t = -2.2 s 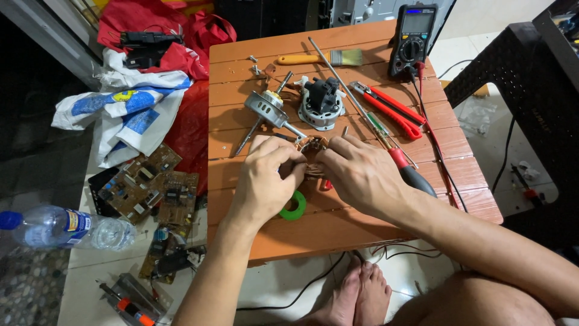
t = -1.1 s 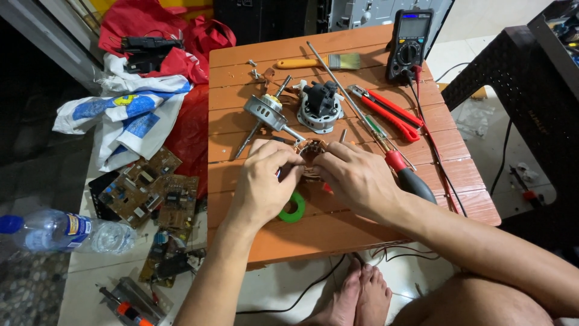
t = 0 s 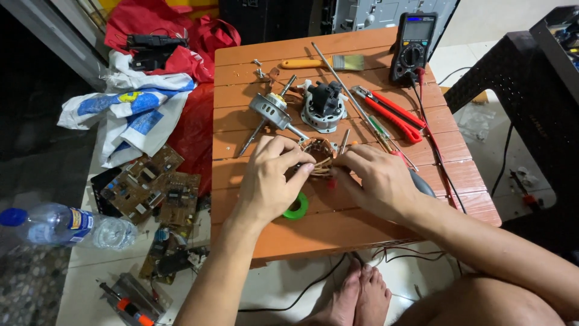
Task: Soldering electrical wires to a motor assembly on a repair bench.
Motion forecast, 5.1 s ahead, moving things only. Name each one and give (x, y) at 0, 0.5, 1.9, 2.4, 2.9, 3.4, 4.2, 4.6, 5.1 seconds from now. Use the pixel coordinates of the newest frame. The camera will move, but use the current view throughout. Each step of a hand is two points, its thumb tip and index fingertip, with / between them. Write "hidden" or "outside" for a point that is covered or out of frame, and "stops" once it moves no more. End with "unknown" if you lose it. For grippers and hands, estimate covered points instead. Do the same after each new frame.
left hand: (309, 167)/(311, 164) (307, 165)/(312, 161) (319, 173)/(317, 160) (315, 172)/(313, 163) (314, 171)/(313, 168) (315, 171)/(316, 171) (306, 164)/(309, 165) (297, 173)/(299, 163) outside/(184, 320)
right hand: (336, 169)/(339, 166) (334, 176)/(339, 171) (321, 174)/(317, 169) (327, 165)/(326, 161) (355, 160)/(355, 157) (341, 173)/(343, 170) (330, 176)/(331, 171) (366, 192)/(366, 177) (515, 179)/(516, 165)

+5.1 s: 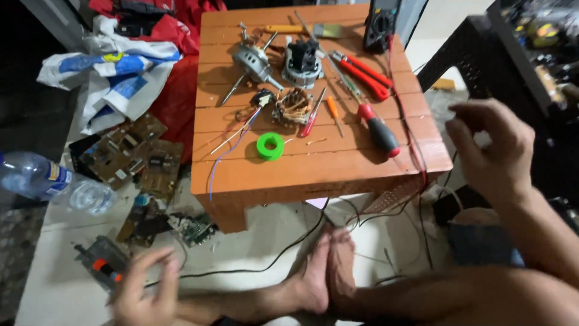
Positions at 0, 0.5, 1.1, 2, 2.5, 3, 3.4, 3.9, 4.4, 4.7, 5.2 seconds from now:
left hand: (173, 266)/(167, 253) (151, 315)/(140, 301) outside/(133, 317) (225, 238)/(224, 230) (193, 231)/(192, 226) (206, 230)/(203, 225) (206, 232)/(202, 227) (320, 137)/(322, 130) (343, 71)/(342, 76) (342, 71)/(333, 77) (333, 59)/(326, 70)
right hand: (456, 125)/(457, 111) (490, 166)/(485, 152) (419, 124)/(412, 117) (363, 70)/(364, 68) (353, 88)/(350, 82) (342, 99)/(351, 97) (354, 75)/(360, 78) (366, 65)/(365, 74) (375, 58)/(365, 49) (342, 90)/(338, 78) (341, 92)/(337, 77)

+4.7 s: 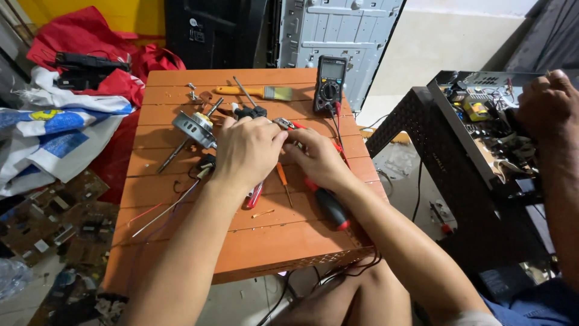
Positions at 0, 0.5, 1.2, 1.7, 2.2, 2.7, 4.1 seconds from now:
red utility knife: (294, 127) (294, 127) (294, 127) (303, 133) (312, 116) (303, 131) (302, 144)
long screwdriver with red and black handle: (313, 185) (311, 185) (267, 193) stops
left hand: (283, 134)/(276, 138) (272, 123)/(267, 132) (265, 117)/(263, 124) (266, 117)/(263, 123) (261, 114)/(259, 120) (258, 110)/(260, 117) (255, 119)/(253, 121)
right hand: (287, 150)/(282, 138) (285, 153)/(281, 138) (304, 142)/(301, 136) (319, 144)/(324, 136) (323, 135)/(324, 112) (315, 147)/(312, 120) (310, 148)/(310, 147)

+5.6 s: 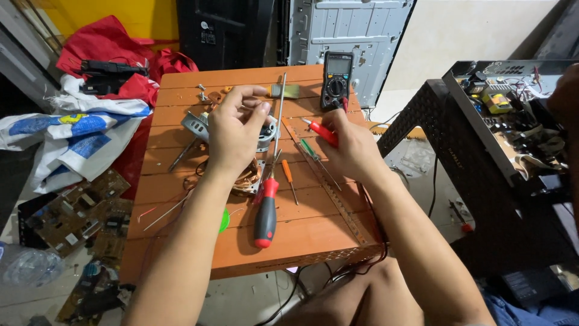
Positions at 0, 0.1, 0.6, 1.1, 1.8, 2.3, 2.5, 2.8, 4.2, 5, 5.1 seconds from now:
red utility knife: (325, 133) (312, 138) (304, 138) (303, 135) (305, 135) (304, 137) (305, 136) (306, 134) (347, 101) (332, 100) (338, 100)
left hand: (267, 105)/(269, 93) (268, 106)/(270, 94) (281, 124)/(285, 111) (278, 140)/(278, 126) (276, 139)/(284, 138) (276, 138)/(284, 139) (275, 138)/(283, 138) (274, 141)/(282, 146) (282, 125)/(284, 101) (270, 105)/(269, 92) (268, 104)/(263, 90)
right hand: (320, 143)/(326, 122) (311, 150)/(312, 126) (300, 149)/(299, 116) (301, 147)/(304, 122) (302, 145)/(304, 120) (304, 146)/(302, 120) (302, 145)/(302, 119) (306, 142)/(307, 117) (324, 110)/(337, 98) (307, 110)/(311, 109) (312, 104)/(313, 102)

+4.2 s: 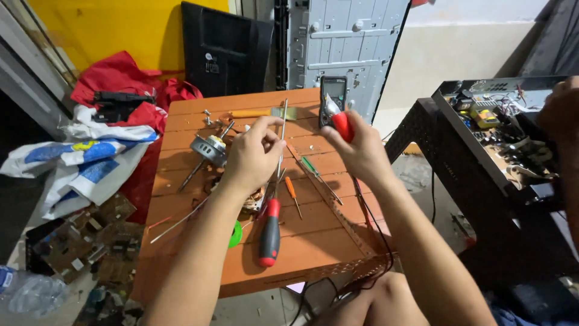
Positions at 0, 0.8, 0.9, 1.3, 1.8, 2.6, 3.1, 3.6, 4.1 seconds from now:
red utility knife: (341, 122) (327, 122) (332, 122) (308, 138) (308, 140) (314, 138) (314, 136) (315, 129) (300, 131)
left hand: (282, 146)/(283, 124) (270, 128)/(269, 117) (269, 128)/(264, 116) (272, 134)/(267, 121) (277, 133)/(267, 139) (284, 145)/(284, 144) (284, 142)/(282, 144) (282, 143)/(280, 142) (271, 130)/(275, 127)
right hand: (320, 132)/(332, 120) (304, 131)/(308, 131) (308, 126)/(310, 125) (292, 145)/(293, 138) (288, 142)/(288, 137) (294, 137)/(295, 135) (293, 137)/(293, 134) (299, 130)/(299, 133) (300, 132)/(288, 130)

